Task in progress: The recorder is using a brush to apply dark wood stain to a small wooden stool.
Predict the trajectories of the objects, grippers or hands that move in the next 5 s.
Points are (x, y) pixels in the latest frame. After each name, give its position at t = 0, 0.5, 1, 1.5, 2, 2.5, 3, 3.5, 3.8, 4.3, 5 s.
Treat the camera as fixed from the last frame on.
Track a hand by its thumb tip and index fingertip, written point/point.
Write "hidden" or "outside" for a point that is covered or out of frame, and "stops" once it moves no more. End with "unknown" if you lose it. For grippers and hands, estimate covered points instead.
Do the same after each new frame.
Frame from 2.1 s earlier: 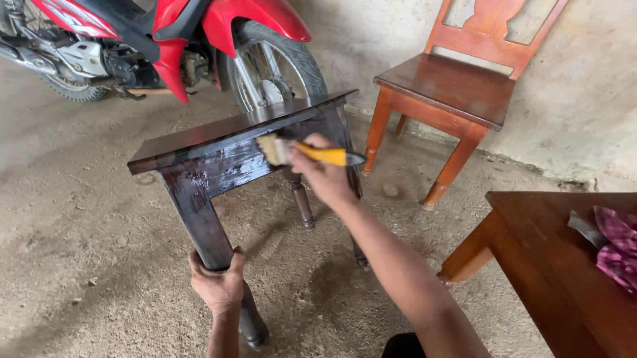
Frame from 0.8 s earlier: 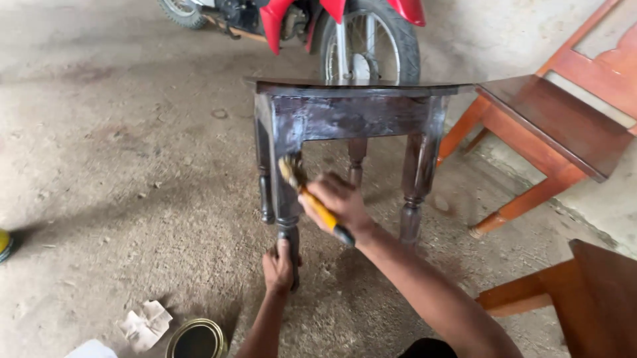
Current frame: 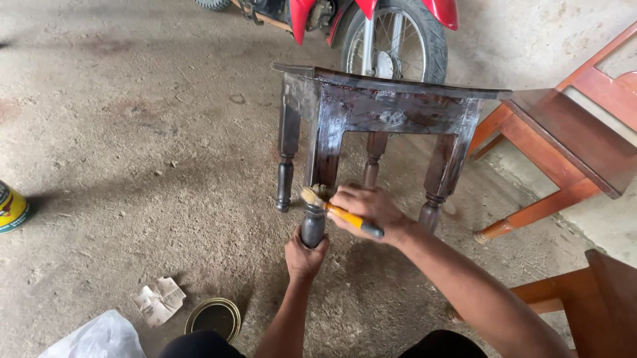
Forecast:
small dark wooden stool: (383, 114) (382, 109) (383, 112) (382, 112) (381, 114) (384, 112) (376, 105) (378, 116) (391, 115) (379, 117) (368, 124)
yellow-handled paintbrush: (338, 212) (331, 212) (282, 129) (285, 121) (275, 190) (276, 125) (377, 122) (480, 135) (403, 146) (488, 134) (449, 138)
right hand: (333, 203)/(338, 201) (323, 200)/(326, 197) (303, 114)/(296, 97) (298, 104)/(294, 88) (291, 178)/(295, 181) (291, 117)/(300, 119) (358, 120)/(360, 125) (469, 126)/(477, 129) (390, 135)/(393, 142) (474, 123)/(477, 129) (437, 126)/(443, 130)

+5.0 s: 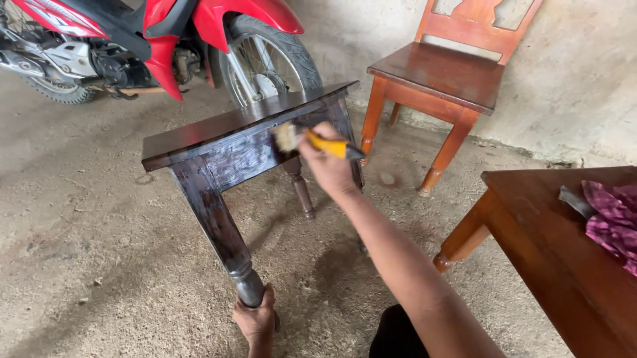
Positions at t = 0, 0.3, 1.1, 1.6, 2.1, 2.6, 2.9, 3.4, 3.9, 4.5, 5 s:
small dark wooden stool: (257, 154) (262, 147) (266, 147) (268, 145) (266, 151) (264, 142) (259, 138) (260, 142) (256, 154) (256, 153) (258, 145)
yellow-handled paintbrush: (317, 143) (385, 149) (331, 190) (327, 170) (337, 192) (369, 155) (285, 194) (333, 177) (262, 206) (270, 202) (283, 218)
right hand: (300, 138)/(308, 139) (370, 141)/(376, 144) (335, 185)/(338, 173) (324, 163)/(332, 161) (333, 184)/(344, 182) (345, 155)/(351, 159) (272, 182)/(281, 185) (315, 164)/(318, 169) (248, 203)/(247, 212) (255, 204)/(255, 212) (264, 232)/(270, 234)

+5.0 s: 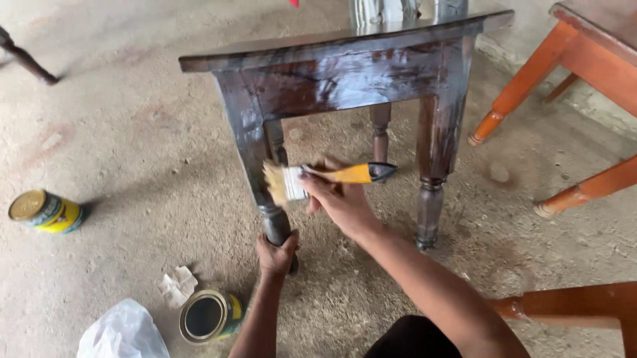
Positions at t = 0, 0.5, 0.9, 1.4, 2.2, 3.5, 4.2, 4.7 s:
small dark wooden stool: (346, 85) (361, 81) (362, 83) (356, 87) (364, 83) (363, 112) (359, 113) (357, 109)
yellow-handled paintbrush: (326, 176) (280, 187) (279, 215) (273, 203) (258, 124) (450, 225) (390, 169) (411, 240)
left hand: (296, 232)/(292, 236) (299, 233)/(293, 235) (298, 233)/(290, 229) (296, 234)/(285, 226) (299, 233)/(292, 230) (306, 239)/(298, 239) stops
right hand: (300, 182)/(306, 186) (264, 189)/(264, 184) (271, 204)/(280, 206) (268, 196)/(278, 194) (243, 127)/(258, 130) (430, 213)/(435, 215) (405, 164)/(412, 163) (419, 230)/(421, 231)

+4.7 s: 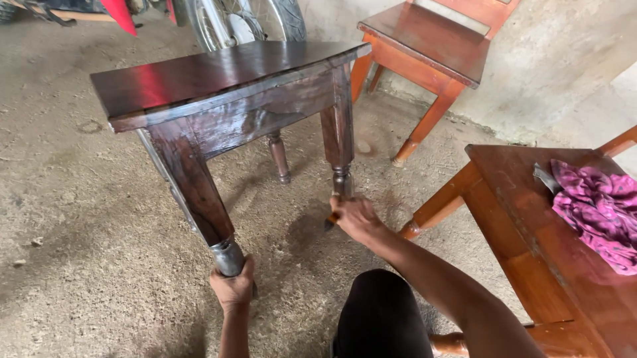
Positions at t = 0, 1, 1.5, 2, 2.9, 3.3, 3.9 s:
small dark wooden stool: (254, 117) (221, 95) (220, 96) (229, 100) (229, 108) (238, 108) (247, 106)
yellow-handled paintbrush: (336, 212) (364, 171) (369, 196) (381, 227) (365, 221) (348, 196) (343, 196)
left hand: (248, 258)/(242, 262) (241, 249)/(234, 251) (242, 249)/(239, 253) (246, 251)/(241, 255) stops
right hand: (339, 201)/(341, 201) (351, 167)/(354, 168) (357, 188)/(357, 190) (369, 220)/(368, 224) (354, 210)/(359, 213) (342, 193)/(340, 198) (343, 198)/(339, 191)

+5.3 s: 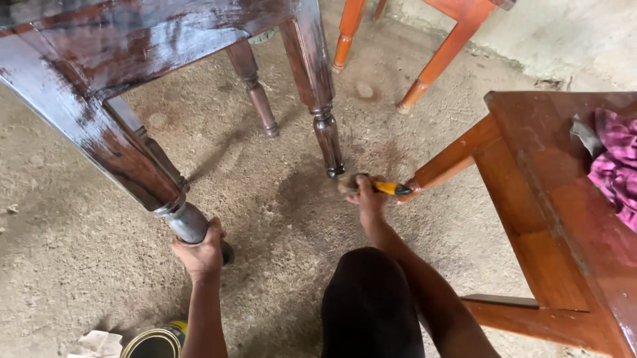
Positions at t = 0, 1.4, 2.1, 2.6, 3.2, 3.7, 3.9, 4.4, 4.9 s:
small dark wooden stool: (174, 45) (172, 30) (158, 6) (156, 10) (156, 6) (162, 27) (160, 37) (168, 43) (166, 58)
yellow-handled paintbrush: (373, 185) (357, 123) (309, 122) (291, 129) (326, 120) (364, 97) (362, 93) (377, 109) (365, 142)
left hand: (215, 217)/(211, 221) (214, 215)/(211, 217) (210, 208)/(204, 208) (210, 209)/(202, 209) (208, 209)/(202, 209) (207, 218)/(204, 219) (207, 223)/(203, 224) (207, 224)/(205, 228) (209, 228)/(189, 225)
right hand: (359, 174)/(364, 175) (340, 112)/(338, 115) (294, 117)/(288, 114) (309, 120)/(296, 106) (328, 118)/(326, 112) (345, 88)/(350, 95) (344, 87)/(346, 93) (356, 103)/(357, 112) (349, 140)/(351, 145)

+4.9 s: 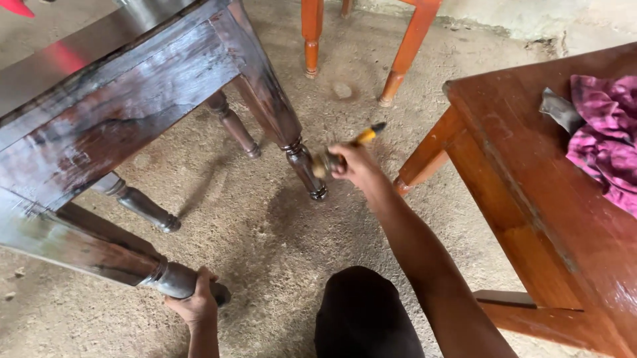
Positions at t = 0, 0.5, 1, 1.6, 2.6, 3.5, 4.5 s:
small dark wooden stool: (129, 109) (124, 105) (132, 113) (169, 147) (188, 149) (194, 149) (197, 137)
yellow-handled paintbrush: (348, 149) (362, 159) (343, 159) (365, 181) (386, 102) (325, 179) (263, 288)
left hand: (204, 266)/(186, 265) (203, 265)/(189, 265) (204, 267)/(192, 267) (232, 285)/(209, 281) (286, 263)/(270, 256) (168, 300)/(173, 294) (63, 256)/(135, 190)
right hand: (331, 150)/(335, 154) (342, 165)/(345, 167) (326, 157)/(327, 159) (348, 172)/(351, 175) (359, 83)/(360, 85) (325, 180)/(327, 160) (234, 266)/(237, 251)

